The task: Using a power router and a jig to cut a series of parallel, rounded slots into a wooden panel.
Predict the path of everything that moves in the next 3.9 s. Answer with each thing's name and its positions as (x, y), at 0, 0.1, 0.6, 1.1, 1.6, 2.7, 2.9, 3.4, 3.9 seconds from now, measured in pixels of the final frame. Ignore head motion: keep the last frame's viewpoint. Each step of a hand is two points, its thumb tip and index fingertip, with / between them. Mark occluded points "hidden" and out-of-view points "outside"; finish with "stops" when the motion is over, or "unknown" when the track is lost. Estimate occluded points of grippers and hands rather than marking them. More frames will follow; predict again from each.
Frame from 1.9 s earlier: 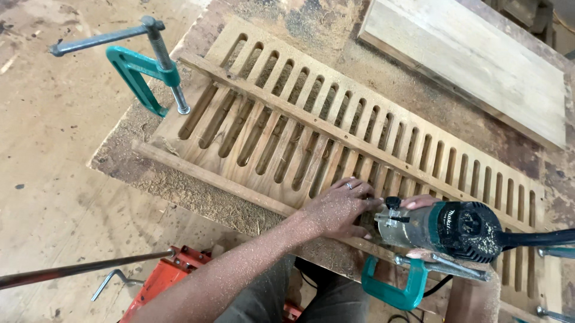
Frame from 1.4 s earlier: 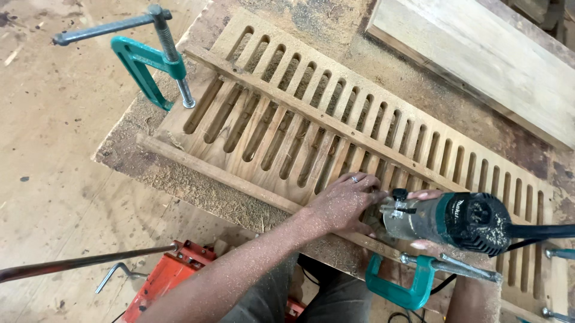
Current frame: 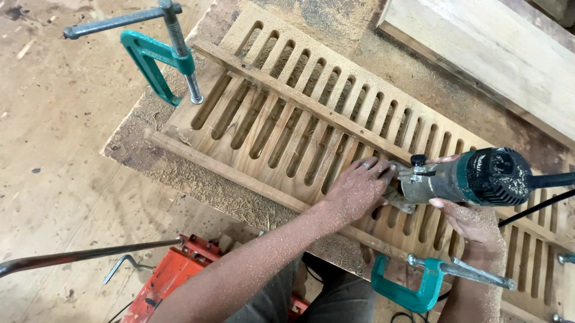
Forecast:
teal and black trim router: (464, 179) (463, 178) (462, 177) (462, 179) (457, 192) (441, 213) (446, 218) (447, 212) (456, 197)
left hand: (385, 203)/(395, 168) (385, 202)/(395, 167) (383, 198)/(397, 166) (389, 202)/(399, 168) (385, 213)/(392, 183) (381, 221)/(384, 201) (378, 223)/(385, 204) (379, 229)/(389, 200) (387, 221)/(396, 189)
right hand: (432, 201)/(447, 162) (432, 200)/(447, 159) (434, 199)/(450, 159) (439, 182)/(455, 164) (424, 194)/(443, 173) (428, 223)/(427, 195) (419, 250)/(426, 201) (462, 203)/(438, 191) (422, 213)/(438, 180)

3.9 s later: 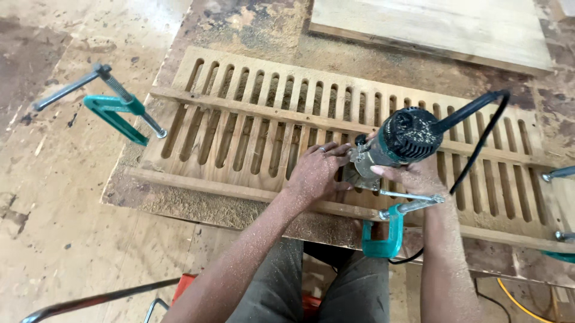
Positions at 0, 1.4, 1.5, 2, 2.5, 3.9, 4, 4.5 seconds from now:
teal and black trim router: (395, 146) (394, 116) (393, 114) (395, 110) (407, 113) (417, 149) (417, 150) (416, 144)
left hand: (351, 189)/(351, 159) (356, 175)/(355, 151) (357, 173)/(353, 150) (360, 170)/(355, 149) (377, 176)/(367, 158) (365, 192)/(366, 164) (363, 192)/(363, 164) (365, 188)/(361, 155)
right hand: (367, 169)/(370, 136) (369, 109)/(382, 104) (369, 107)/(383, 101) (371, 100)/(388, 97) (379, 103)/(393, 99) (378, 148)/(392, 139) (380, 150)/(397, 139) (387, 141)/(395, 135)

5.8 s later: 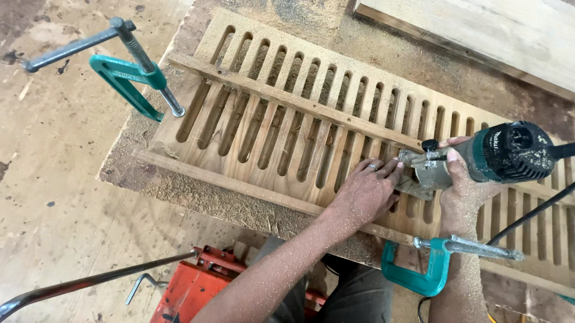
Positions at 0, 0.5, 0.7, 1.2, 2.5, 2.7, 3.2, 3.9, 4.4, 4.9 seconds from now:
teal and black trim router: (477, 160) (478, 157) (476, 158) (476, 159) (474, 182) (473, 177) (470, 190) (476, 188) (489, 181) (474, 181)
left hand: (394, 196)/(399, 164) (381, 188)/(401, 162) (394, 195)/(403, 161) (397, 203)/(406, 170) (412, 259)/(423, 175) (408, 258)/(422, 170) (406, 257)/(421, 176) (397, 257)/(414, 184) (426, 277)/(455, 249) (429, 266)/(433, 235)
right hand: (449, 148)/(468, 138) (451, 147)/(484, 135) (454, 149)/(481, 141) (446, 151)/(464, 145) (423, 162)/(468, 157) (424, 164)/(460, 156) (419, 175)/(443, 167) (437, 181)/(451, 168) (473, 198)/(488, 159) (446, 193)/(465, 164)

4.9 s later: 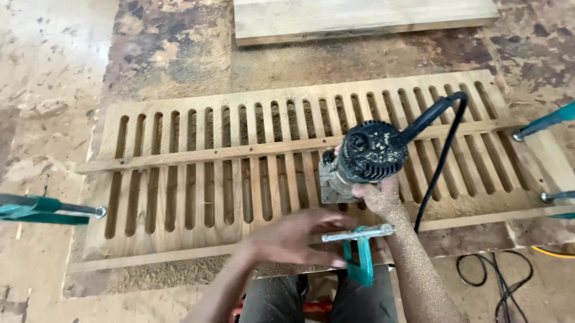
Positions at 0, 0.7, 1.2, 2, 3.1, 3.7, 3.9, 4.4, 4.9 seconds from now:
teal and black trim router: (361, 162) (362, 164) (362, 171) (369, 178) (370, 190) (371, 195) (370, 195) (370, 195) (365, 197)
left hand: (338, 265)/(347, 228) (355, 267)/(383, 215) (322, 244)/(305, 194) (333, 256)/(319, 178) (333, 254)/(322, 184) (334, 253)/(323, 188) (334, 253)/(323, 189) (334, 257)/(321, 190) (333, 257)/(318, 190)
right hand: (344, 183)/(347, 151) (351, 189)/(347, 156) (338, 199)/(345, 159) (365, 200)/(351, 166) (376, 222)/(351, 179) (373, 214)/(353, 188) (401, 222)/(352, 186) (403, 231)/(343, 185) (376, 225)/(343, 183)

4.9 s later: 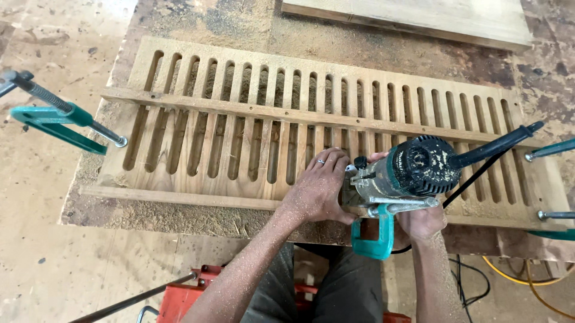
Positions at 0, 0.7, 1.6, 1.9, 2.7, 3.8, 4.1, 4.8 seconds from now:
teal and black trim router: (402, 173) (403, 171) (404, 169) (405, 163) (403, 145) (400, 131) (401, 129) (401, 121)
left hand: (353, 226)/(348, 163) (349, 201)/(345, 161) (345, 203)/(346, 162) (344, 205)/(344, 158) (348, 190)/(347, 150) (344, 178)/(344, 144) (346, 179)/(344, 144) (347, 171)/(344, 137)
right hand: (418, 196)/(387, 155) (407, 176)/(394, 164) (387, 203)/(387, 193) (402, 202)/(405, 191) (367, 182)/(378, 163) (354, 164)/(371, 122) (357, 145)/(374, 118) (360, 133)/(376, 111)

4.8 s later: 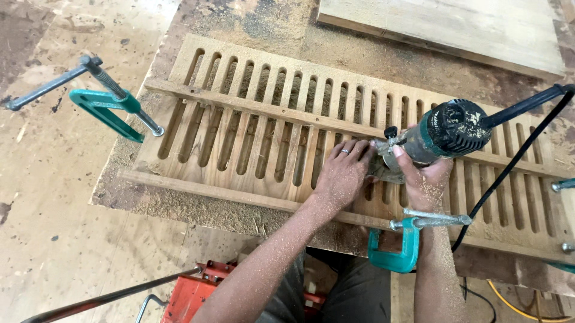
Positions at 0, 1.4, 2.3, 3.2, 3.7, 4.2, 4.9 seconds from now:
teal and black trim router: (435, 137) (437, 166) (437, 172) (432, 150) (433, 139) (436, 140) (436, 168)
left hand: (373, 181)/(373, 148) (373, 189)/(374, 166) (360, 155)/(395, 147) (373, 184)/(374, 157) (373, 179)/(374, 147) (376, 179)/(378, 150) (375, 204)/(381, 171)
right hand: (394, 145)/(412, 126) (390, 168)/(408, 153) (397, 169)/(413, 155) (395, 145)/(409, 134) (399, 136)/(412, 129) (399, 137)/(413, 129) (402, 164)/(411, 154)

